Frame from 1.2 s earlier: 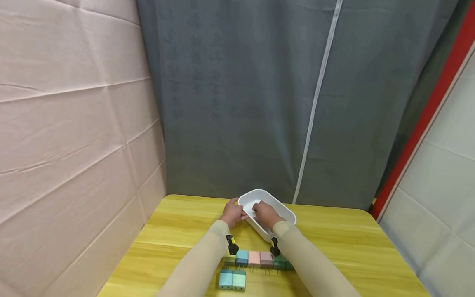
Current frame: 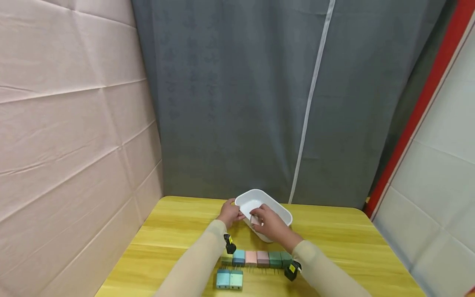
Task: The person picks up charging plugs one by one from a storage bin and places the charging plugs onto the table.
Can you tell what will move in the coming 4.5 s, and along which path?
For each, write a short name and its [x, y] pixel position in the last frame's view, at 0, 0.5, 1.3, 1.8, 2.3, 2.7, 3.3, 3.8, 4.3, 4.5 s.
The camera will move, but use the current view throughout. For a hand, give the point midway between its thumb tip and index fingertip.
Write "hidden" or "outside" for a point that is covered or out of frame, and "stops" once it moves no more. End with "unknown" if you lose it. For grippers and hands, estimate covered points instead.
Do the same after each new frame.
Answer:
pink charging plug: [255, 220] [254, 233] [252, 259] [250, 266] [250, 272] [250, 278] stops
left hand: [237, 206] [237, 206] [237, 205] [237, 205] [237, 205] [237, 205] [237, 205] [237, 205] [237, 199] [247, 203]
right hand: [251, 223] [249, 237] [247, 262] [244, 272] [243, 277] [242, 282] [242, 284] [243, 285] [263, 248] [270, 230]

